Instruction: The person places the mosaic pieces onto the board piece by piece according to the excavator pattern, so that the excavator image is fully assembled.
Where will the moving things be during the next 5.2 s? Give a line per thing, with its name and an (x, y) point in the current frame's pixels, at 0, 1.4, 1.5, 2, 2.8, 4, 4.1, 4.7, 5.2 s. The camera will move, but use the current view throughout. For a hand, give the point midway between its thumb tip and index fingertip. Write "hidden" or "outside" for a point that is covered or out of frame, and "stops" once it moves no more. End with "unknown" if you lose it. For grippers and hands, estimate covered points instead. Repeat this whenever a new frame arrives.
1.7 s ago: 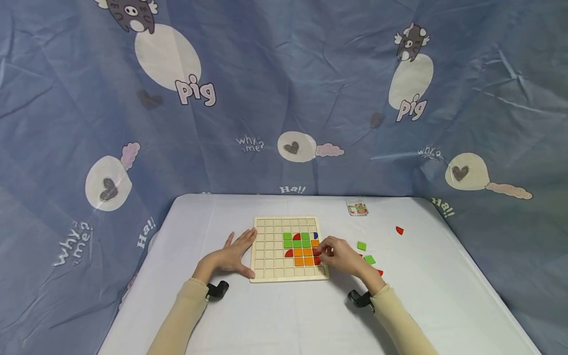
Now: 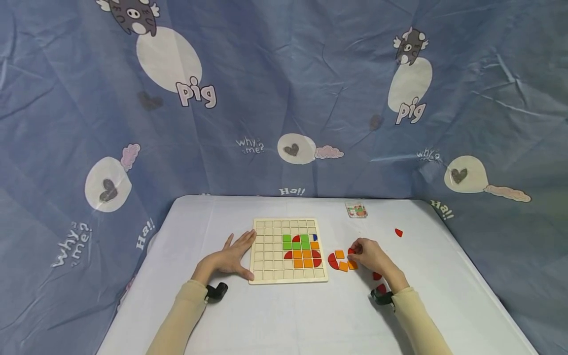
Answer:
red quarter-circle tile: (351, 251) (288, 263) stops
red quarter-circle tile: (332, 257) (332, 257) (332, 257) (332, 257) hidden (335, 251) (336, 250) (333, 248) (315, 235)
right hand: (345, 254) (281, 265) (281, 264) (280, 264) (306, 258) (327, 254) (328, 252) (327, 249) (310, 236)

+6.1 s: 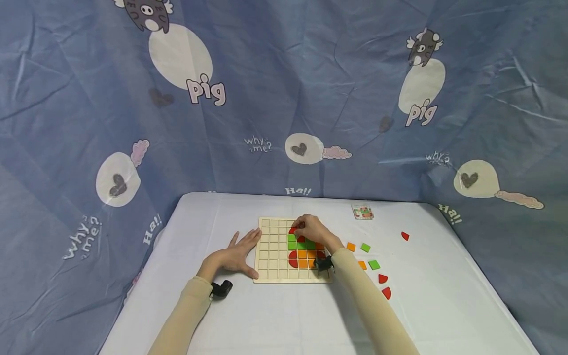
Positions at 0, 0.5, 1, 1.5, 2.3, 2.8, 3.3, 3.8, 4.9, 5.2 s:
orange square tile: (351, 247) (351, 247) hidden hidden (347, 243) (315, 231) (300, 231) stops
right hand: (287, 231) (286, 230) (301, 229) (338, 242) (339, 245) (309, 232) (294, 231) stops

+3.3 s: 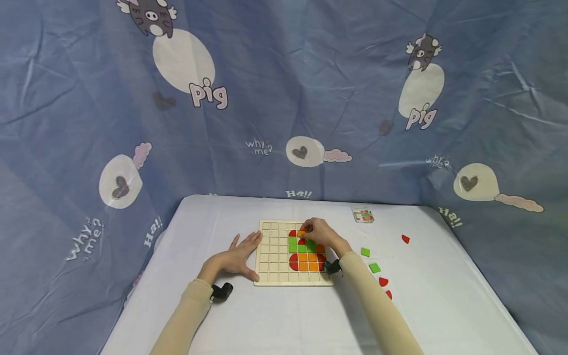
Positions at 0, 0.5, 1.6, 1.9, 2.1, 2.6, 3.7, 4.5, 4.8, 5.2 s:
red quarter-circle tile: (349, 260) (349, 260) (349, 260) (349, 260) (349, 260) (349, 260) (348, 257) (346, 253) (343, 247) (324, 234)
right hand: (294, 234) (295, 233) (297, 233) (297, 232) (304, 230) (337, 252) (343, 251) (338, 254) (334, 249) (316, 235)

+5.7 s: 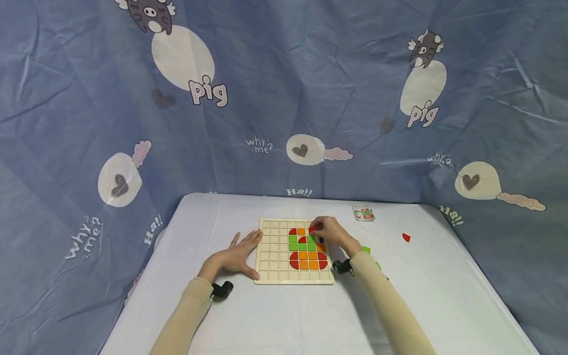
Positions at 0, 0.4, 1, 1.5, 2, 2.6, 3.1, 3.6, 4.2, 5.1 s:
orange square tile: (354, 270) (354, 270) (354, 270) (354, 270) (354, 270) (355, 269) (356, 269) (323, 246) (285, 238) (283, 239)
right hand: (304, 231) (303, 231) (302, 232) (320, 233) (348, 262) (347, 270) (351, 270) (318, 249) (279, 240) (277, 240)

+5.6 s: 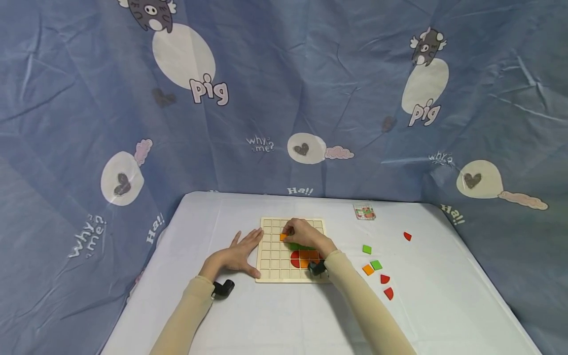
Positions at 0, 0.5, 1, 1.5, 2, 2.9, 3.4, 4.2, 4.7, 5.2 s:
green square tile: (367, 249) (367, 249) (367, 249) (367, 249) (367, 249) (294, 236) (277, 237) stops
right hand: (277, 238) (278, 238) (287, 234) (342, 246) (361, 249) (289, 237) (271, 238) (271, 237) (331, 230) (396, 236)

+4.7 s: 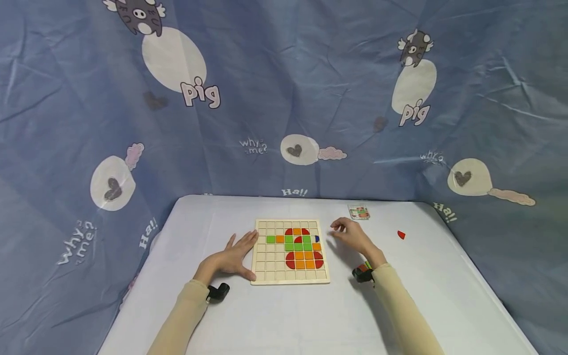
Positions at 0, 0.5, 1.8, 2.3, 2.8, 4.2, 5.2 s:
red quarter-circle tile: (401, 235) (401, 234) (397, 237) (353, 231) (287, 235) (261, 240) (262, 240)
right hand: (325, 230) (390, 234) (392, 239) (348, 233) (282, 237) (255, 240) (335, 256)

